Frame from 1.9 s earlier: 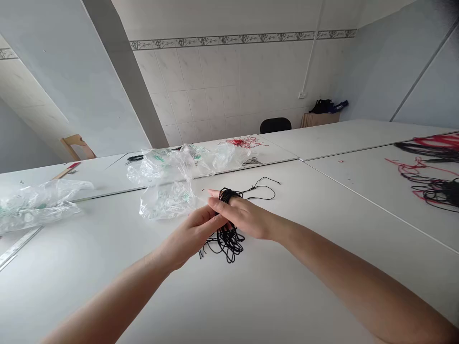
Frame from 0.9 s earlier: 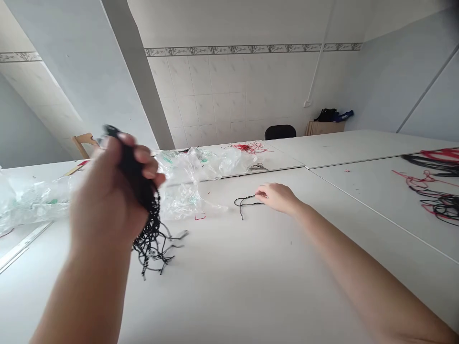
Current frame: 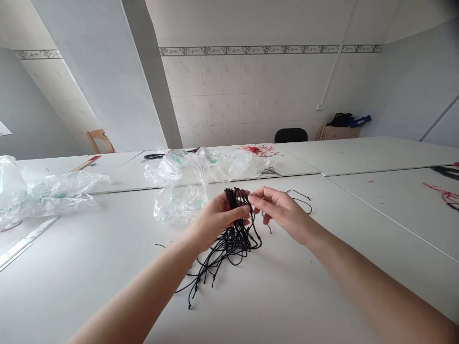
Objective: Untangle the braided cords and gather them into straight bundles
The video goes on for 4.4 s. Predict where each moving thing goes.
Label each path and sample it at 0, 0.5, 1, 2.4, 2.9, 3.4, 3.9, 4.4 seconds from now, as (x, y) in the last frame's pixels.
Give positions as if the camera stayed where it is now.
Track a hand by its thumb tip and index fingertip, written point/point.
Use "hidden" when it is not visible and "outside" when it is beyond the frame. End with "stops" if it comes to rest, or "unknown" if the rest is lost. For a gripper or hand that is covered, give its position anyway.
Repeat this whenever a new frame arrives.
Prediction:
left hand: (254, 206)/(253, 199) (251, 205)/(252, 192) (252, 211)/(254, 193) (244, 197)/(247, 201) stops
right hand: (250, 195)/(248, 206) (260, 186)/(263, 199) (247, 199)/(251, 209) (245, 201)/(245, 210) (247, 200)/(250, 206) (240, 210)/(241, 202) (249, 202)/(247, 203) (242, 206)/(242, 209)

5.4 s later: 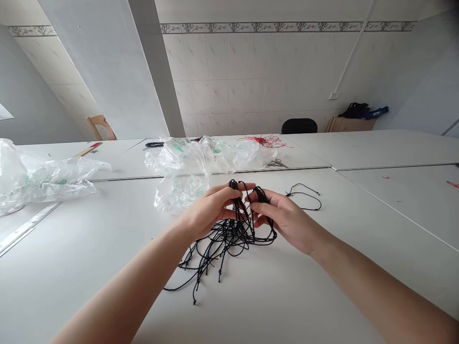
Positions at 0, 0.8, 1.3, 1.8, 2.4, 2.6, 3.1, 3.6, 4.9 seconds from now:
black braided cord bundle: (235, 230) (235, 230) (236, 232) (236, 233) (236, 235) (237, 234) (240, 234) (242, 232) (363, 228)
left hand: (242, 190)/(256, 186) (235, 188)/(252, 186) (245, 198)/(259, 187) (246, 200)/(264, 197) (246, 200)/(266, 195) (247, 200)/(265, 198) (244, 198)/(262, 208) unknown
right hand: (249, 202)/(247, 203) (252, 197)/(254, 204) (249, 198)/(248, 202) (252, 198)/(249, 198) (247, 200)/(243, 200) (252, 199)/(247, 196) (245, 204)/(245, 197) (242, 207)/(236, 202) unknown

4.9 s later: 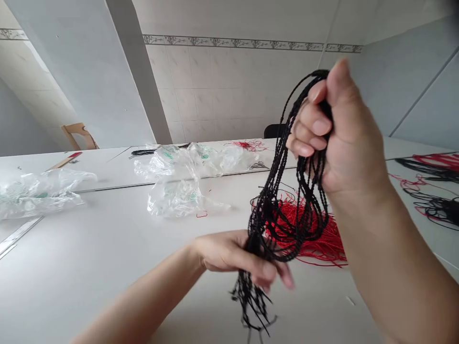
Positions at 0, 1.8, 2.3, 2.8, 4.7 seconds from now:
black braided cord bundle: (283, 196) (248, 216) (290, 185) (288, 182) hidden
clear plastic bag with green print: (176, 198) (176, 198) (176, 198) (186, 202) (232, 225)
right hand: (329, 54)/(317, 104) (230, 198)/(237, 207) (280, 153)/(274, 160) (281, 148)/(274, 153) unknown

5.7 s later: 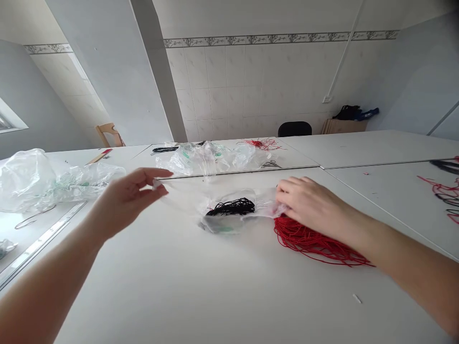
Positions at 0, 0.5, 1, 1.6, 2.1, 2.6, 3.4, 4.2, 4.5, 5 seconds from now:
black braided cord bundle: (229, 212) (220, 248) (227, 244) (231, 228) (229, 240) (232, 228) (234, 236) (228, 239) (226, 235) (223, 217)
clear plastic bag with green print: (226, 205) (218, 218) (226, 211) (231, 203) (230, 220) (233, 214) (235, 229) (229, 230) (228, 224) (224, 214)
left hand: (165, 185)/(163, 174) (151, 150)/(152, 151) (203, 225)/(205, 208) (214, 210)/(212, 209) (224, 227)/(221, 218) (224, 186)/(228, 187) (240, 208)/(232, 211) (231, 202)/(227, 195) (224, 193)/(227, 188) (208, 192)/(202, 190)
right hand: (285, 205)/(284, 212) (284, 166)/(276, 168) unknown

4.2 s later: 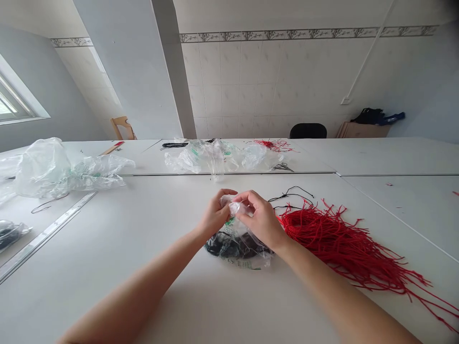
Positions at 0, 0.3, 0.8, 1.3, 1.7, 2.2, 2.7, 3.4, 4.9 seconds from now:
black braided cord bundle: (235, 245) (234, 240) (231, 221) (227, 231) (229, 234) (226, 234) (226, 233) (226, 233) (230, 221)
clear plastic bag with green print: (237, 236) (237, 230) (233, 218) (233, 227) (232, 230) (229, 230) (230, 229) (229, 229) (231, 218)
left hand: (240, 205)/(237, 197) (234, 195)/(236, 190) (217, 192)/(210, 189) (228, 204)/(229, 186) (239, 221)/(240, 205) (236, 224)/(238, 210) (236, 228)/(238, 212) (237, 227)/(238, 213) (217, 211)/(209, 205)
right hand: (234, 209)/(235, 203) (241, 204)/(243, 208) (266, 230)/(273, 237) (248, 242)/(247, 196) (234, 241)/(236, 210) (232, 241)/(237, 213) (233, 243)/(239, 212) (232, 242)/(238, 212) (248, 231)/(245, 204)

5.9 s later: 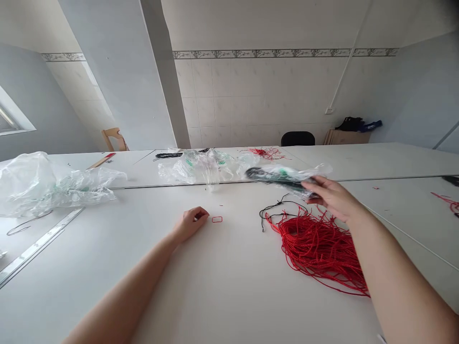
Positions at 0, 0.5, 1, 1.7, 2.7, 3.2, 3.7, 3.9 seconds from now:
black braided cord bundle: (280, 181) (300, 170) (302, 175) stops
single black cord: (276, 208) (276, 208) (276, 208) (276, 208) (284, 202) (306, 178) (306, 199) (313, 203)
clear plastic bag with green print: (285, 178) (302, 169) (304, 175) stops
red braided cord bundle: (321, 247) (321, 247) (321, 247) (330, 256) (304, 255) stops
right hand: (301, 185)/(300, 181) (308, 168)/(309, 167) (302, 193)/(302, 188) (326, 254)/(314, 238) (292, 187)/(293, 186) (341, 140)/(340, 137) (295, 180)/(298, 181) (264, 219)/(275, 221)

